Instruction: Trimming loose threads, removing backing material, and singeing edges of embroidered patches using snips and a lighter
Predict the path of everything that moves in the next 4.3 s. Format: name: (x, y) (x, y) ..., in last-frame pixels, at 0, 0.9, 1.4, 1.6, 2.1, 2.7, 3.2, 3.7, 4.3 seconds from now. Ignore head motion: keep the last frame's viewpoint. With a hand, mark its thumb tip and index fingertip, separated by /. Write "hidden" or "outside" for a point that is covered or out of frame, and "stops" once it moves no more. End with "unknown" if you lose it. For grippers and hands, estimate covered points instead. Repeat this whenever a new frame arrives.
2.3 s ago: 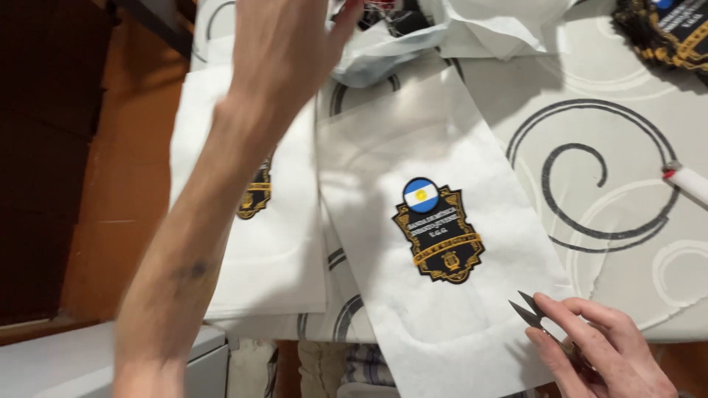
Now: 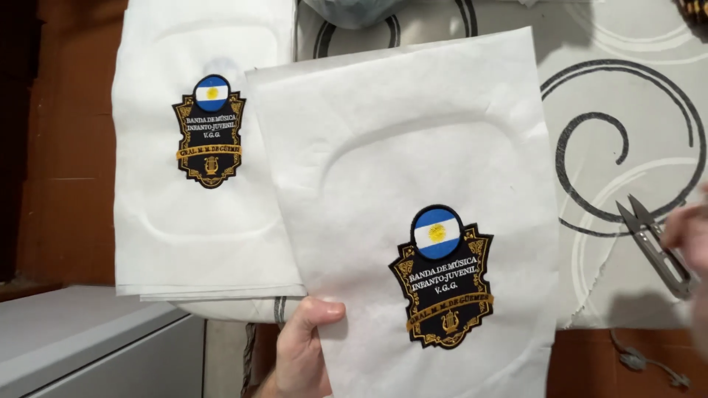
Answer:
white backing sheet with embroidered patch: (426, 238) (400, 207) (391, 215) (390, 216) (396, 216) (389, 216) (383, 214) (380, 213) (374, 225)
white lighter with red button: hidden (479, 261) (413, 273) (412, 281) (410, 299) (430, 317) (429, 322) (428, 328) hidden
left hand: (334, 308)/(357, 308) (349, 332)/(375, 302) (344, 333)/(365, 284) (343, 333)/(366, 284) (341, 329)/(366, 288) (337, 329)/(360, 294) (338, 330)/(362, 306) (338, 331)/(359, 296) (328, 329)/(353, 285)
right hand: (682, 235)/(680, 211) (476, 263)/(500, 284) (428, 296)/(441, 289) (429, 304)/(437, 299) (425, 313)/(435, 312) (454, 363)/(448, 351) (439, 337)/(453, 342) (439, 337)/(454, 344) (460, 379)/(434, 332)

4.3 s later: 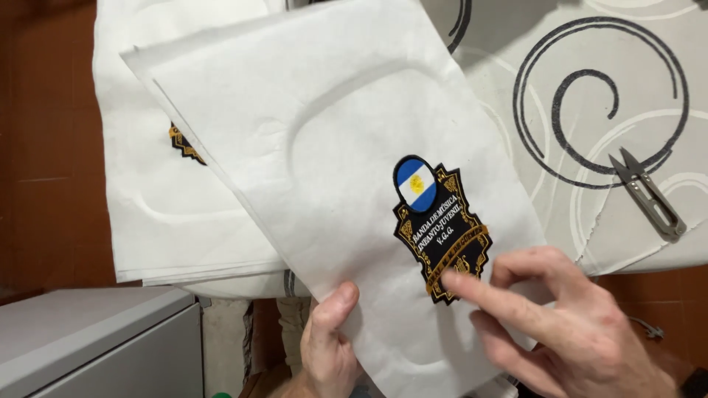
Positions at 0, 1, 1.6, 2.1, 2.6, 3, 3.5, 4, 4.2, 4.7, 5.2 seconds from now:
white backing sheet with embroidered patch: (382, 188) (382, 172) (383, 171) (382, 169) (382, 169) (372, 176) (373, 171) (374, 173) (375, 172) (368, 170) (365, 171)
white lighter with red button: hidden (518, 195) (509, 195) (507, 206) (500, 215) (506, 227) (513, 243) (473, 247) (493, 243) (549, 231) (506, 231)
left hand: (346, 290)/(365, 248) (349, 310)/(337, 282) (347, 315)/(345, 295) (353, 281)/(351, 246) (362, 284)/(352, 252) (345, 316)/(337, 288) (343, 309)/(338, 280) (343, 309)/(341, 278) (350, 318)/(344, 293) (347, 316)/(328, 289) (356, 331)/(342, 310)
right hand: (483, 321)/(458, 277) (505, 210)/(531, 194) (495, 212)/(518, 196) (493, 227)/(515, 207) (483, 243)/(509, 211) (500, 244)/(532, 212) (504, 247)/(538, 229) (466, 265)/(494, 263) (451, 283)/(448, 229) (503, 251)/(524, 247) (496, 250)/(520, 244)

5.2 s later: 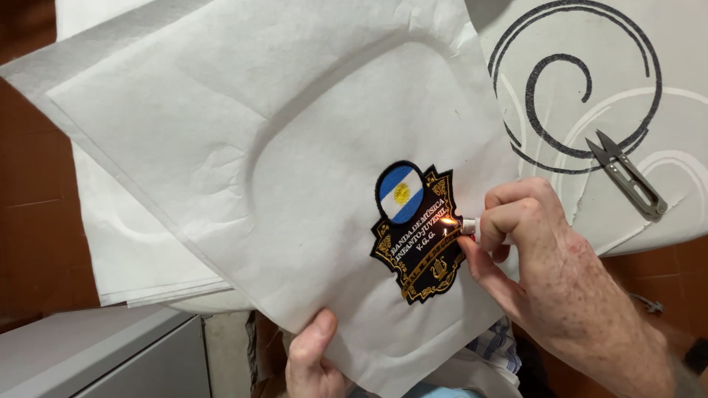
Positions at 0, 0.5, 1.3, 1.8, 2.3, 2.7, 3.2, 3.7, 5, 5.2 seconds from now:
white backing sheet with embroidered patch: (341, 175) (336, 172) (332, 171) (332, 171) (321, 169) (324, 169) (323, 168) (329, 168) (509, 201) (508, 209)
metal thread snips: (627, 176) (627, 176) (627, 176) (627, 176) (627, 176) (627, 176) (627, 176) (627, 176) (688, 197) (597, 167)
white lighter with red button: (478, 228) (476, 234) (516, 240) (463, 263) (486, 290) (502, 269) (462, 285) (527, 193) outside outside
left hand: (344, 337)/(328, 318) (341, 333)/(324, 319) (320, 319)/(311, 296) (332, 327)/(314, 313) (328, 276)/(303, 253) (345, 254)/(309, 221) (334, 275)/(302, 246) (337, 267)/(299, 233) (478, 219)/(494, 176) (492, 214)/(485, 202)
right hand: (471, 247)/(492, 241) (474, 253)/(488, 241) (490, 257)/(508, 249) (454, 279)/(476, 270) (467, 276)/(492, 271) (465, 247)/(485, 241) (494, 254)/(511, 253) (566, 164)/(586, 157) (674, 202)/(668, 157) (595, 173)/(578, 138)

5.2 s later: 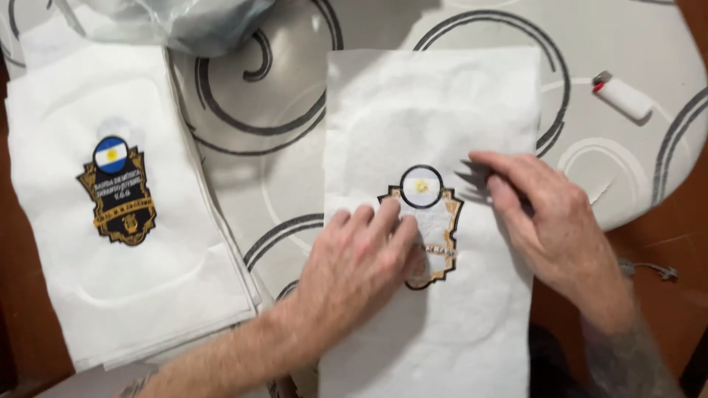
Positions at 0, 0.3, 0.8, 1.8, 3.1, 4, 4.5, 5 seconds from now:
metal thread snips: (492, 182) (483, 171) (488, 172) (479, 171) (479, 179) (510, 192) (514, 202) (518, 207)
left hand: (410, 239)/(400, 228) (418, 189)/(394, 196) (409, 174)/(404, 162) (417, 198)/(408, 191) (407, 184)/(408, 176) outside outside unknown
right hand: (493, 187)/(476, 155) (482, 172)/(462, 147) (485, 171)/(467, 150) (477, 178)/(471, 151) (461, 193)/(468, 160) (486, 203)/(487, 174) (488, 217)/(487, 187) (494, 222)/(493, 194)

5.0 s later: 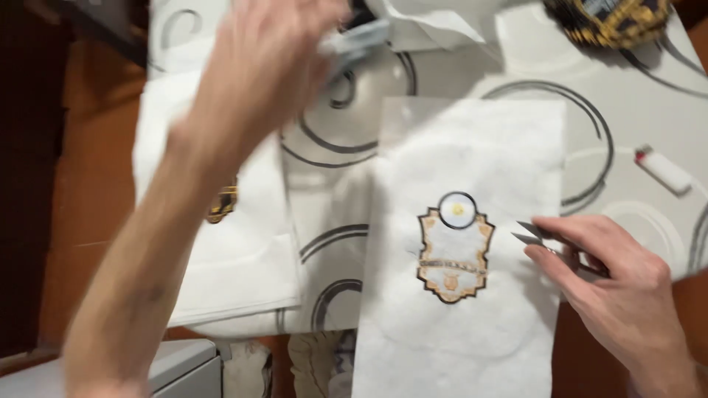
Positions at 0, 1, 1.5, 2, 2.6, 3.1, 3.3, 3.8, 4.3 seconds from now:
metal thread snips: (556, 245) (459, 275) (460, 279) (528, 260) (548, 281) (552, 275) (525, 273) (509, 268) (507, 270)
right hand: (533, 254)/(536, 229) (453, 286)/(448, 253) (439, 284)/(432, 258) (504, 262)/(508, 233) (530, 282)/(534, 251) (532, 281)/(536, 252) (510, 283)/(511, 248) (496, 275)/(498, 245) (492, 275)/(494, 244)

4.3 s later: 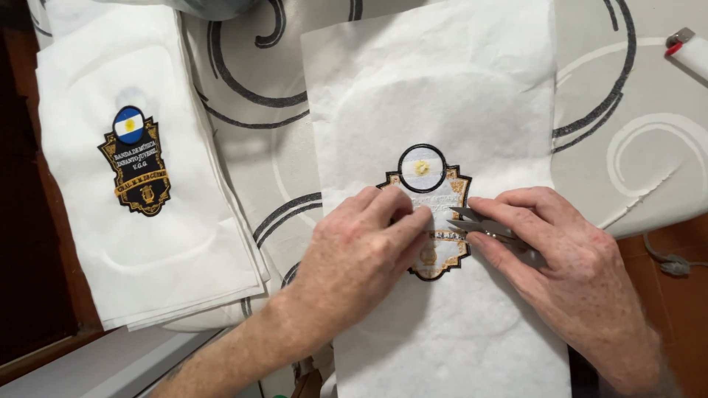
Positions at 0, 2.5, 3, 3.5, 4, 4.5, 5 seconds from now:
white backing sheet with embroidered patch: (434, 206) (434, 206) (434, 206) (437, 203) (442, 244) (342, 200) (369, 198)
metal thread snips: (492, 230) (544, 222) (614, 192) (604, 170) outside (628, 182) (628, 182)
left hand: (422, 233)/(421, 218) outside (390, 307)/(385, 281) (454, 387)/(479, 338) (245, 350)/(264, 327) (154, 237)/(163, 197) (353, 132)/(348, 72)
right hand: (475, 238)/(475, 200) (521, 223)/(532, 189) (592, 184)/(612, 145) (599, 169)/(614, 143) (693, 152)/outside outside (387, 130)/(371, 71)

